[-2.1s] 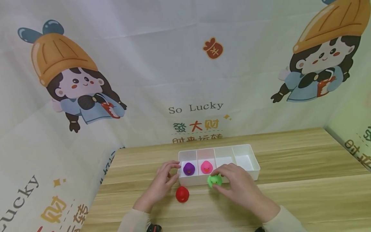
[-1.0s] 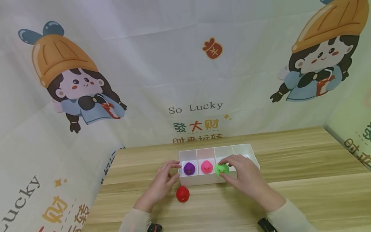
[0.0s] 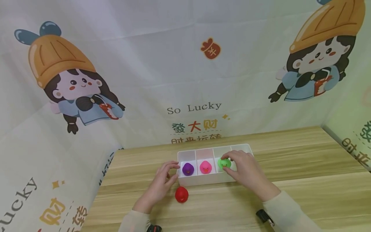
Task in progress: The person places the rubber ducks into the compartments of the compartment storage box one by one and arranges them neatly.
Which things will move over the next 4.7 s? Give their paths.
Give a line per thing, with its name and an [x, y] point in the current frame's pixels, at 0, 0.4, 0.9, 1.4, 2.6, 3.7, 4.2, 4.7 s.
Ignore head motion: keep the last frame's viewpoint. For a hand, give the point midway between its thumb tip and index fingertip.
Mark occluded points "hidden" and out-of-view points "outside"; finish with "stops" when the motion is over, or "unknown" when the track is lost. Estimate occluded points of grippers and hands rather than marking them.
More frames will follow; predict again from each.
right hand: [215, 161] [216, 159] [215, 159] [214, 160] [214, 160] [211, 159] [207, 166] [200, 174]

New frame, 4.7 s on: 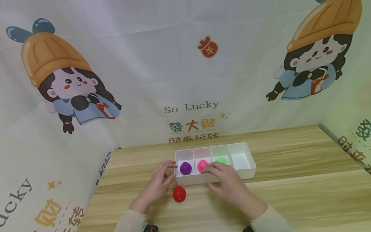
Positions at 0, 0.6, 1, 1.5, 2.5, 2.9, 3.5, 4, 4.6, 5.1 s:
red rubber duck: [179, 194] [179, 194] [179, 194] [179, 194] [181, 194] [183, 194] [191, 191] [198, 186] [209, 183] [213, 180]
right hand: [198, 173] [184, 182] [177, 185] [175, 189] [175, 190] [177, 189] [185, 187] [192, 183] [203, 179] [206, 176]

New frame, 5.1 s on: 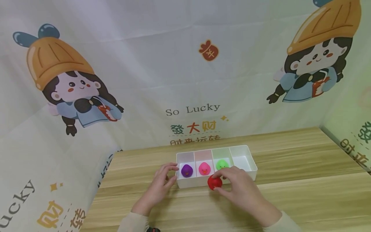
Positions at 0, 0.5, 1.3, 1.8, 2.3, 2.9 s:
red rubber duck: [214, 182] [221, 178] [234, 168] [238, 164] [242, 162] [240, 161]
right hand: [207, 179] [213, 175] [227, 166] [232, 163] [234, 161] [232, 159]

